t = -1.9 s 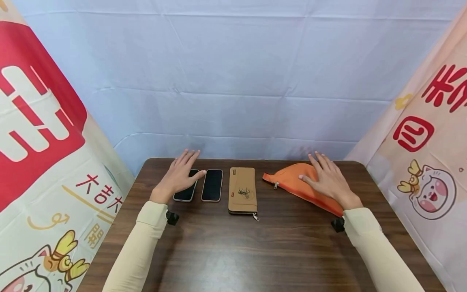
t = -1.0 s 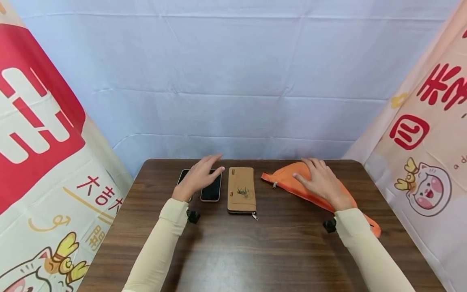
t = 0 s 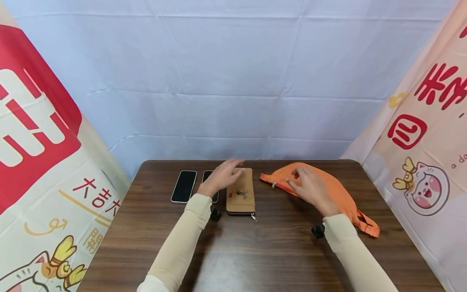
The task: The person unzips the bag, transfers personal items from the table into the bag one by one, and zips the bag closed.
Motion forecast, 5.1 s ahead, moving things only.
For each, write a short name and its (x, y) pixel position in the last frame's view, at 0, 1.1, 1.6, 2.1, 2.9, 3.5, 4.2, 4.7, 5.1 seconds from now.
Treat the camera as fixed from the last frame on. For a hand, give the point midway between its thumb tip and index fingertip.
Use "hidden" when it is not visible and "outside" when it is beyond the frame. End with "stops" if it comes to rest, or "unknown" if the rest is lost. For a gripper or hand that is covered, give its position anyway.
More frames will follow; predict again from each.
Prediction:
left hand: (250, 165) (266, 172) (270, 175) (275, 178) (275, 182) stops
right hand: (295, 179) (285, 187) (284, 188) (283, 186) (281, 193) (282, 194) (283, 191) stops

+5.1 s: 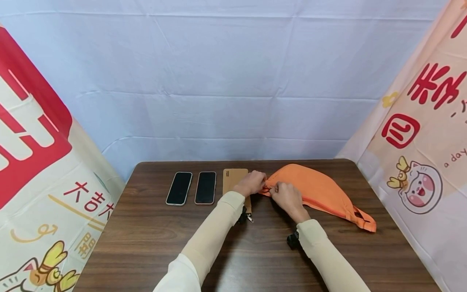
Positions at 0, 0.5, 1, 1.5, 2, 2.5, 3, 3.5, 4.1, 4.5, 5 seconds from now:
right hand: (281, 192) (280, 192) (281, 193) (282, 193) (283, 194) (284, 194) (286, 195) (286, 196) (288, 196) (290, 196) (292, 197)

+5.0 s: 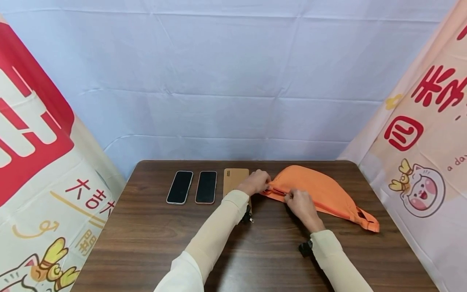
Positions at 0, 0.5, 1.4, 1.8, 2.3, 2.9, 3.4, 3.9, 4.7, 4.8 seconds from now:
right hand: (293, 198) (294, 198) (298, 199) (299, 199) (301, 200) (303, 200) (306, 201) (308, 201) (311, 202) (312, 202)

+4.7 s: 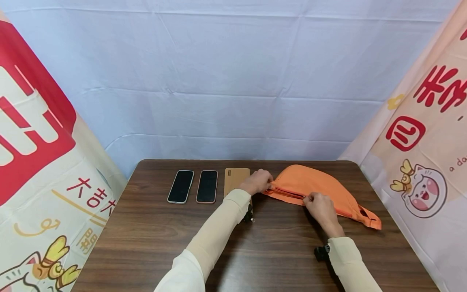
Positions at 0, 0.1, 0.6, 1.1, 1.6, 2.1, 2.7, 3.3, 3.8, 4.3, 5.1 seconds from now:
right hand: (312, 202) (313, 202) (319, 204) (322, 204) (324, 204) (324, 205) (328, 205) (333, 209) (336, 210) stops

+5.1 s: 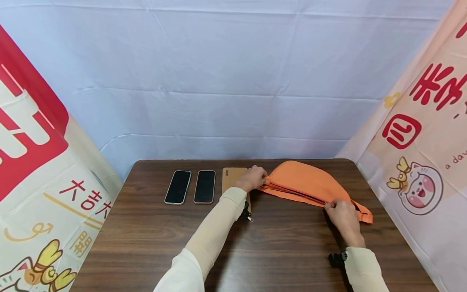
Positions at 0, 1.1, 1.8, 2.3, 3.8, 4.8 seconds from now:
left hand: (274, 181) (273, 180) (272, 180) (271, 180) (271, 175) (291, 194)
right hand: (337, 210) (342, 211) (345, 212) (350, 213) (347, 210) (317, 193)

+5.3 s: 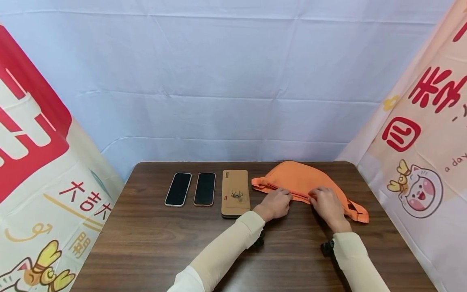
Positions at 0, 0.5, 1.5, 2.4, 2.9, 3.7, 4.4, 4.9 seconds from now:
left hand: (296, 202) (298, 202) (297, 203) (297, 202) (296, 202) (292, 193) (264, 175) (245, 172)
right hand: (314, 196) (315, 194) (315, 189) (320, 171) (322, 168) (319, 169) stops

